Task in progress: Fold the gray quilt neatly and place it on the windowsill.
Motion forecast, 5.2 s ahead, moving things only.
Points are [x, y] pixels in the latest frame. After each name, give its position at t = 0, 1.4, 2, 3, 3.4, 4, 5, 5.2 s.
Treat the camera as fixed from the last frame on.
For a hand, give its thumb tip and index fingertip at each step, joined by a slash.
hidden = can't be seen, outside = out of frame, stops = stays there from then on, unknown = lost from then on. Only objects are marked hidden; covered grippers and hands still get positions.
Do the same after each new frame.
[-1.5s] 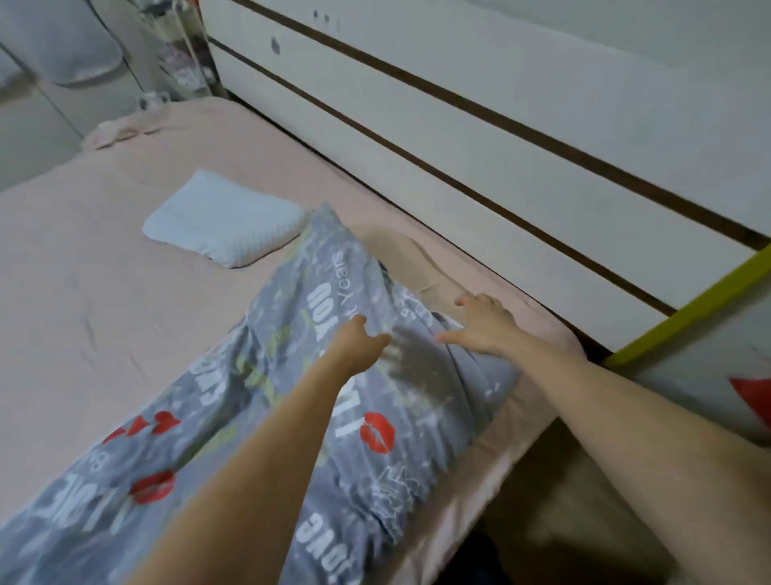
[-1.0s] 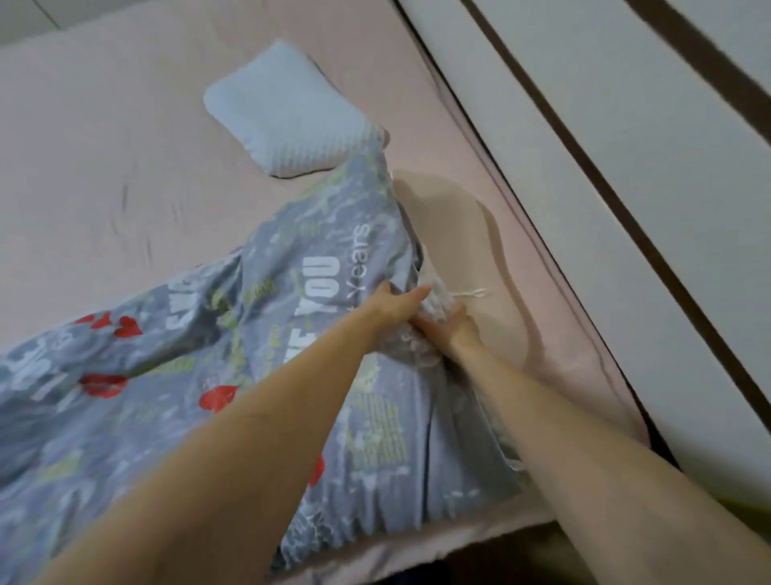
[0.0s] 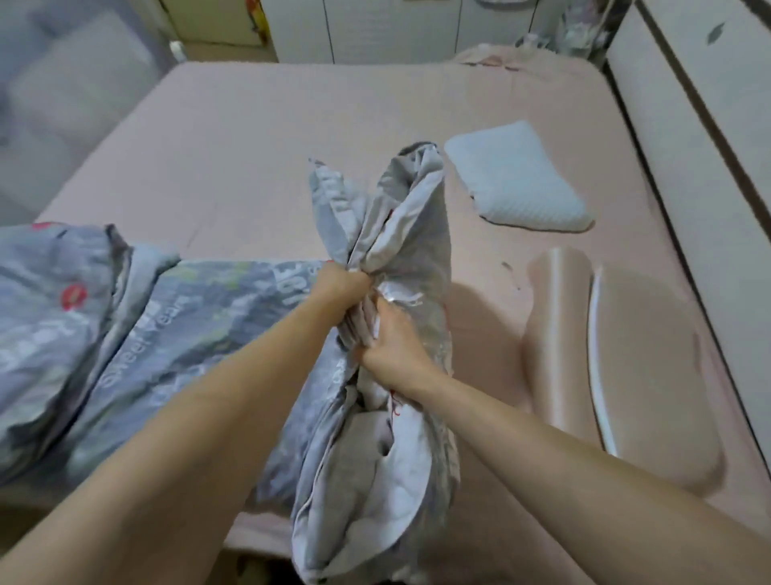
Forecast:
gray patterned quilt: [235, 326] [161, 337] [140, 353] [185, 358] [211, 352] [85, 322] outside outside
left hand: [373, 275]/[356, 275] [189, 312]/[192, 322] [134, 404]/[136, 418] [257, 416]/[242, 367] [264, 402]/[249, 357] [45, 346]/[52, 350] outside outside
right hand: [350, 341]/[357, 299] [157, 347]/[187, 323] [142, 395]/[164, 359] [295, 429]/[345, 435] [297, 414]/[321, 423] [29, 339]/[46, 334] outside outside

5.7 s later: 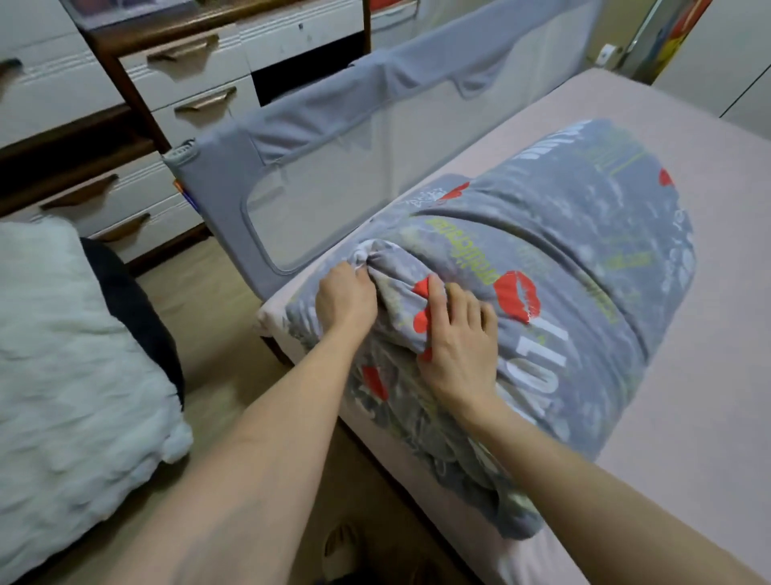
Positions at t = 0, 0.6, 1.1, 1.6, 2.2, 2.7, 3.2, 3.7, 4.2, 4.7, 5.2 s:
gray patterned quilt: [518, 296] [418, 243] [458, 212] [499, 231] [476, 215] [478, 225] [483, 227] [485, 229] [485, 241] [477, 244] [480, 257]
left hand: [355, 262]/[348, 276] [230, 268]/[228, 275] [400, 153]/[391, 159] [509, 124]/[468, 146] [413, 115]/[399, 136] [484, 143]/[463, 154] [515, 194]/[503, 204] [529, 187]/[513, 185] [531, 169]/[508, 170] [512, 185]/[493, 185] [633, 236]/[626, 232]
right hand: [430, 338]/[441, 279] [282, 271]/[276, 245] [318, 234]/[334, 212] [517, 116]/[550, 123] [432, 94]/[435, 108] [515, 150]/[514, 168] [530, 202]/[522, 221] [537, 211]/[540, 219] [552, 241]/[562, 254] [565, 193]/[565, 200] [654, 274]/[647, 285]

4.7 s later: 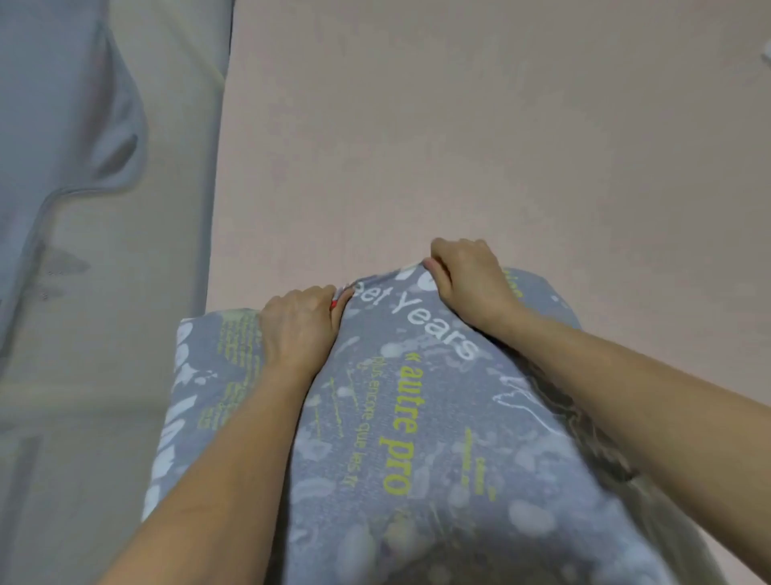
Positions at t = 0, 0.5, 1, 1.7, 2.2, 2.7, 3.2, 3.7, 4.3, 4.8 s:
gray patterned quilt: [404, 470] [441, 522] [471, 501] [482, 544] outside outside outside outside outside outside
left hand: [345, 299]/[322, 324] [586, 282]/[557, 265] [583, 261]/[574, 289] outside outside outside outside outside outside outside
right hand: [428, 262]/[439, 273] [655, 317]/[641, 322] [633, 382]/[601, 392] outside outside outside outside outside outside outside

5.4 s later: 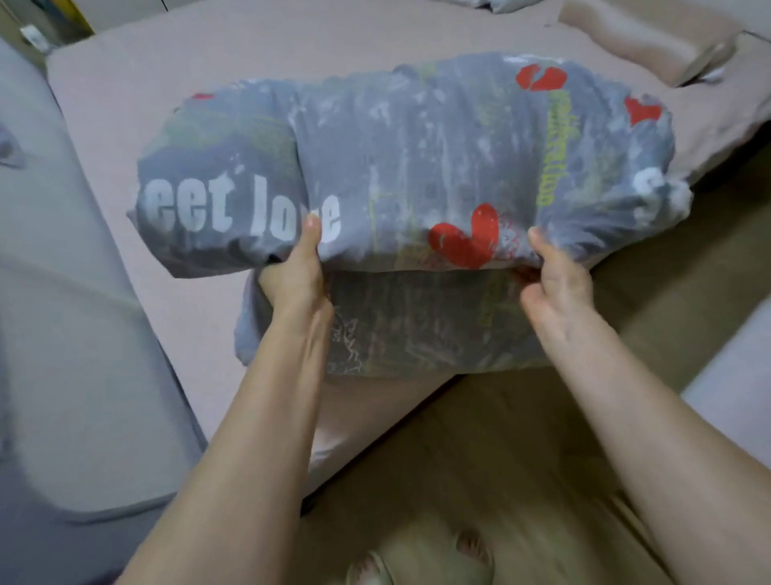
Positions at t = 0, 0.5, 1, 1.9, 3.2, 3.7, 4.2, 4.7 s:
gray patterned quilt: [404, 205] [404, 228] [387, 231] [389, 244] [390, 174] [371, 163] outside hidden
left hand: [322, 220]/[312, 236] [326, 317]/[318, 340] [324, 347]/[334, 351] [401, 297]/[394, 333] [393, 203]/[372, 247] [380, 177]/[354, 227] outside unknown
right hand: [517, 233]/[528, 234] [575, 277]/[648, 307] [530, 338]/[538, 353] [510, 315]/[522, 314] [535, 219]/[522, 258] [512, 200]/[513, 210] outside unknown

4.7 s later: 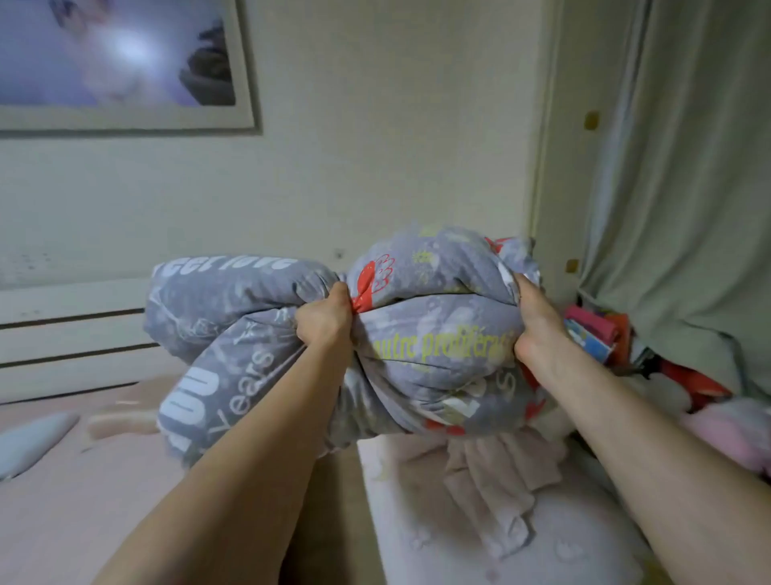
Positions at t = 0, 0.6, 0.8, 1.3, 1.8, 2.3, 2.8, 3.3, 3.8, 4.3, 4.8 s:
gray patterned quilt: [349, 338] outside outside outside outside outside outside outside outside outside hidden
left hand: [336, 282]/[330, 311] outside outside outside outside outside outside outside outside outside unknown
right hand: [496, 273]/[493, 286] outside outside unknown

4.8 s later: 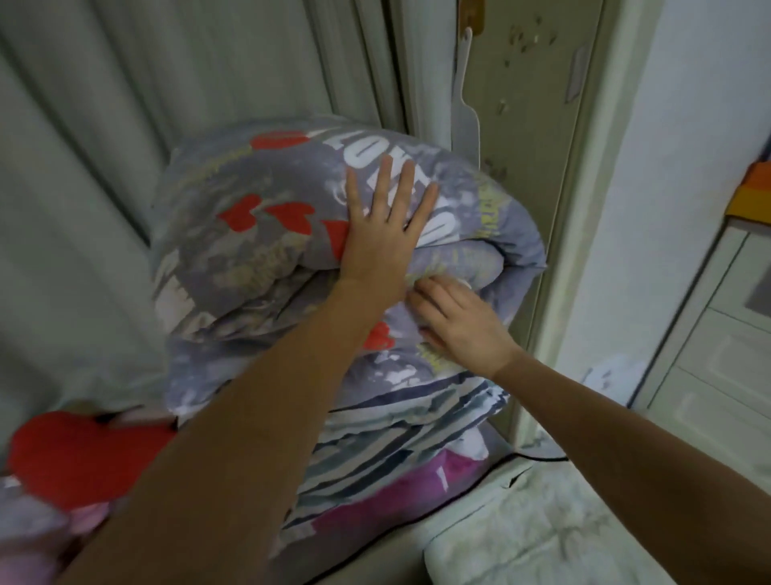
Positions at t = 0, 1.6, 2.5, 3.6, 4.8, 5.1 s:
gray patterned quilt: [343, 253] [353, 272] [270, 251] [233, 238] [318, 263] [332, 261]
left hand: [421, 228]/[430, 173] [318, 179]/[306, 182] [175, 242]/[192, 254] [167, 136]/[172, 127] [333, 138]/[327, 138] [381, 200]/[355, 184]
right hand: [422, 328]/[416, 291] [361, 198]/[364, 192] [158, 221]/[167, 198] [150, 161]/[162, 166] [366, 128]/[388, 137] [385, 201]/[399, 189]

